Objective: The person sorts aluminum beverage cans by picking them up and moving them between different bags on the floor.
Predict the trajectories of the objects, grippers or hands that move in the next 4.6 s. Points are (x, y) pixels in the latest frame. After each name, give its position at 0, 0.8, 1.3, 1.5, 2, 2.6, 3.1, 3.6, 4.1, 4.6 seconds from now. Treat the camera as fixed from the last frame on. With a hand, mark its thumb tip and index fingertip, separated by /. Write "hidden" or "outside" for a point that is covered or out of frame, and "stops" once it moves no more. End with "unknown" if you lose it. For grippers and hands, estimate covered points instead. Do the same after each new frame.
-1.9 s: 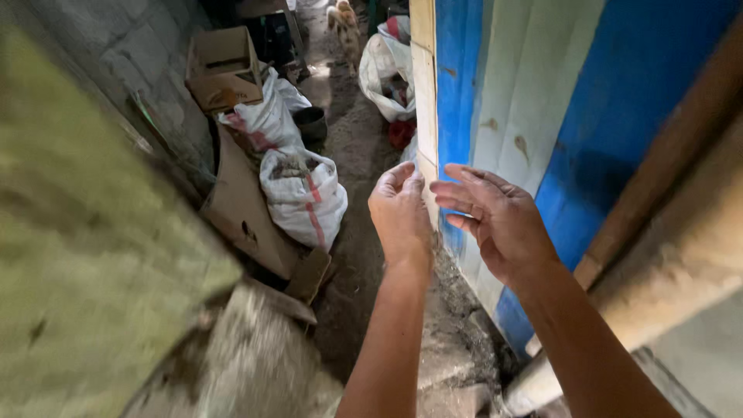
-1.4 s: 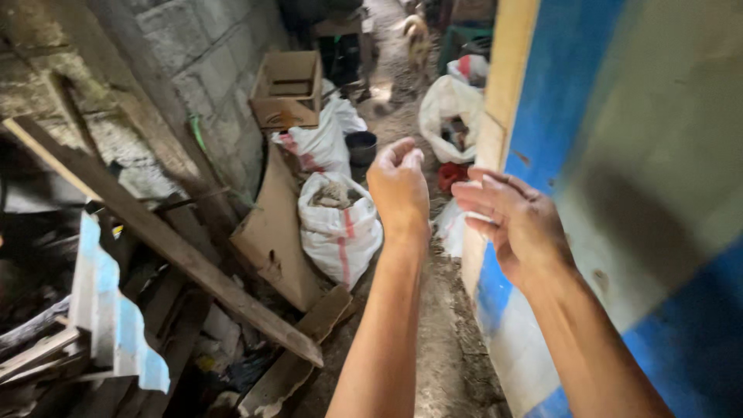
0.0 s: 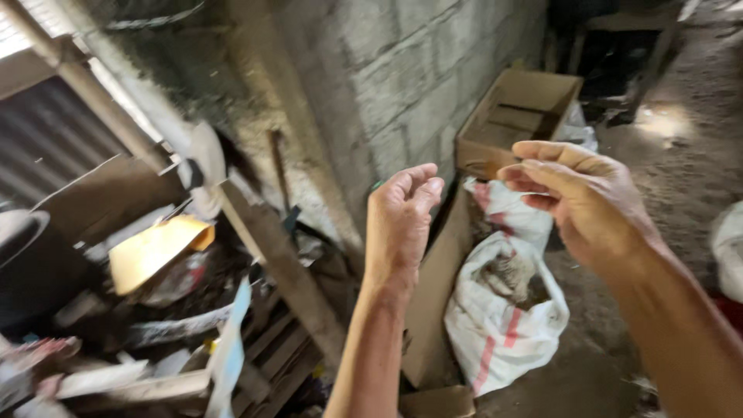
left hand: (435, 178)/(435, 165) (651, 19)/(641, 32) outside outside outside outside outside outside outside outside
right hand: (533, 163)/(521, 149) (692, 44)/(681, 42) outside outside outside outside outside outside outside outside

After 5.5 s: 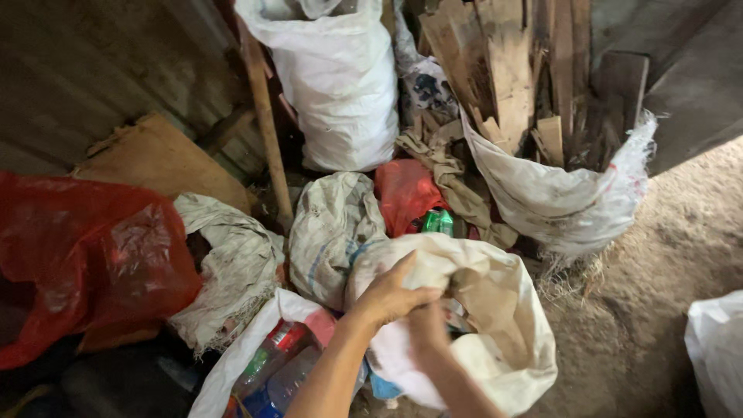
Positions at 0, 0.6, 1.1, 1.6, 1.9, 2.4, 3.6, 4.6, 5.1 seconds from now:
white sack with blue printed lettering: (453, 319) (443, 343) (557, 348) outside outside (638, 355) stops
off-white woven sack with thin blue stripe: (333, 232) (333, 232) (333, 232) (333, 232) (333, 232) (333, 232) (333, 232) (346, 228) (372, 255)
left hand: (434, 298)/(413, 257) (365, 297)/(367, 291) (485, 293)/(466, 290) outside outside/(718, 352) (477, 275)/(461, 264) (162, 354)/(156, 337) (328, 256)/(308, 242) (335, 287)/(338, 279)
right hand: (409, 310)/(405, 300) (521, 370)/(543, 351) (716, 362)/(718, 362) outside outside (509, 295)/(510, 274) (332, 302)/(336, 284) (317, 290)/(308, 287) (375, 261)/(376, 259)

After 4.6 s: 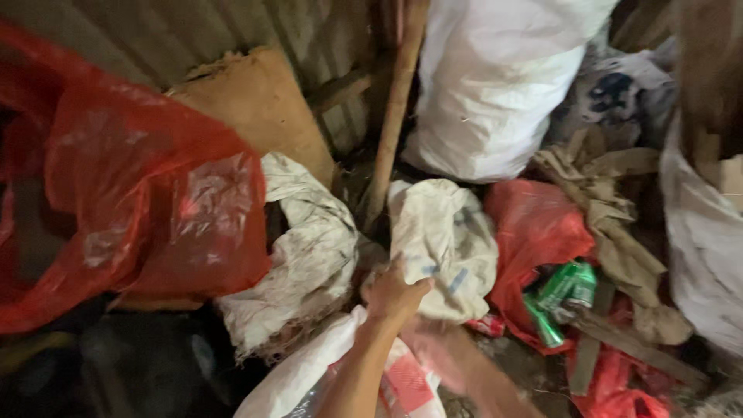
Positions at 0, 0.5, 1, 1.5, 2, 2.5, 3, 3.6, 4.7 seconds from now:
off-white woven sack with thin blue stripe: (441, 247) (466, 295) (492, 317) (560, 402) outside (570, 410) (659, 410) outside (585, 386)
flattened black cardboard package: hidden hidden hidden hidden hidden hidden hidden outside (609, 347)
left hand: (427, 285)/(401, 257) (427, 333)/(430, 321) (477, 338)/(464, 303) outside (659, 413)/(646, 282) (635, 322)/(610, 291) outside (685, 368)/(736, 356) outside
right hand: (407, 333)/(394, 323) (502, 317)/(498, 313) outside/(471, 414) (595, 347)/(589, 337) (668, 344)/(642, 334) outside outside outside outside/(658, 383)

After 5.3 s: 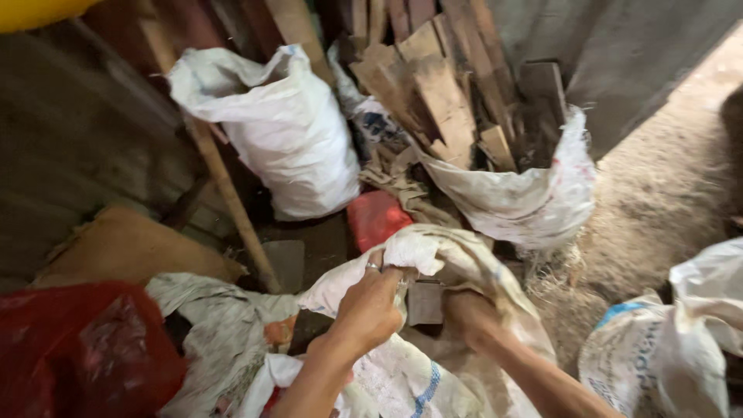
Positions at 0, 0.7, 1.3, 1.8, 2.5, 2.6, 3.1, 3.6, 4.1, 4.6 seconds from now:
off-white woven sack with thin blue stripe: (424, 331) (521, 366) (604, 372) (599, 360) (539, 319) (523, 313) (426, 302) (264, 234) (315, 273) (316, 278)
flattened black cardboard package: (425, 302) (713, 370) outside outside outside outside hidden hidden hidden hidden
left hand: (392, 302)/(401, 278) (502, 301)/(501, 291) (579, 310)/(573, 305) (555, 311)/(559, 298) (515, 331)/(525, 267) (498, 325)/(515, 264) (379, 293)/(340, 253) (305, 260)/(254, 263) (333, 278)/(294, 281) (343, 258)/(309, 259)
right hand: (453, 313)/(451, 310) outside outside outside (582, 334)/(617, 306) (575, 324)/(614, 302) (505, 310)/(506, 292) (462, 289)/(467, 275) (432, 280)/(427, 259) (430, 274)/(423, 260)

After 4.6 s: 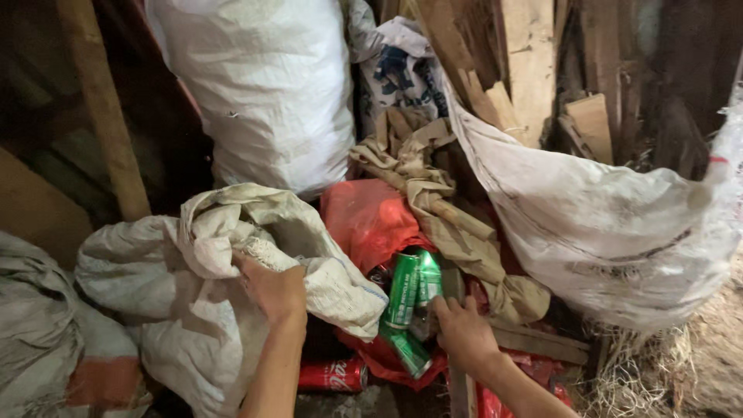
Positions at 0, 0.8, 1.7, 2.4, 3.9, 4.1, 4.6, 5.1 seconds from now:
off-white woven sack with thin blue stripe: (226, 290) (228, 302) (240, 262) (270, 242) (244, 311) (247, 304) (276, 287) (290, 262)
narrow wooden plank: (522, 339) (587, 323) (666, 272) outside (637, 92) stops
flat brown wooden slat: (460, 377) (460, 377) (460, 377) (460, 377) (481, 325) (524, 343) outside outside
left hand: (294, 266)/(226, 250) (306, 267)/(230, 249) (317, 242)/(253, 208) (331, 224)/(266, 181) (324, 261)/(267, 208) (333, 258)/(274, 206) (364, 220)/(299, 162) (371, 221)/(308, 163)
right hand: (447, 336)/(440, 307) (519, 213)/(543, 190) (647, 197)/(688, 182) outside (461, 345)/(473, 285) (492, 327)/(496, 265) (713, 234)/(625, 209) outside

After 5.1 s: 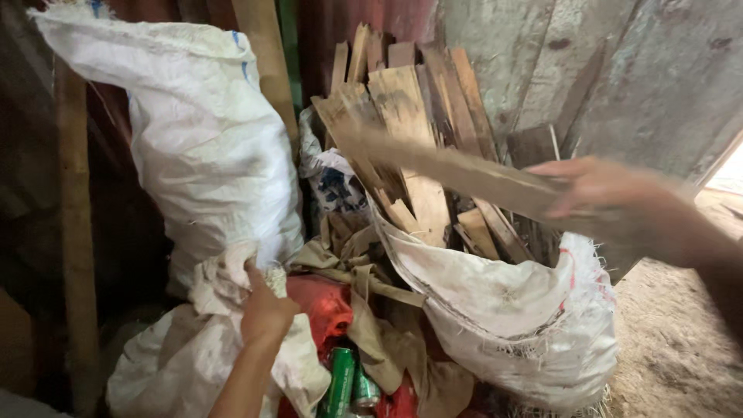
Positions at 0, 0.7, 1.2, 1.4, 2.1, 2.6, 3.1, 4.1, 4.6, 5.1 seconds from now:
off-white woven sack with thin blue stripe: (215, 348) (218, 344) (219, 353) (215, 356) (204, 366) (189, 406) outside outside outside outside
flat brown wooden slat: (493, 186) (498, 153) (505, 156) (520, 138) (496, 162) (489, 170) hidden hidden hidden hidden
green aluminum can: (339, 381) (339, 381) (339, 381) (339, 381) (339, 381) (329, 383) (259, 344) outside outside hidden
silver aluminum can: outside outside outside outside outside outside outside (340, 401) (337, 411) outside
left hand: (292, 308)/(242, 260) (291, 319)/(236, 272) (293, 320)/(244, 272) (290, 321)/(241, 272) (280, 322)/(231, 273) (196, 389)/(188, 322) outside/(119, 357) outside/(101, 372) outside/(92, 379) outside/(97, 380)
right hand: (554, 221)/(527, 187) (521, 223)/(539, 196) (535, 238)/(548, 223) (545, 225)/(570, 208) (528, 254)/(558, 236) (339, 397)/(329, 386) (251, 345)/(267, 317) (330, 405)/(330, 387) (315, 406)/(327, 378) outside

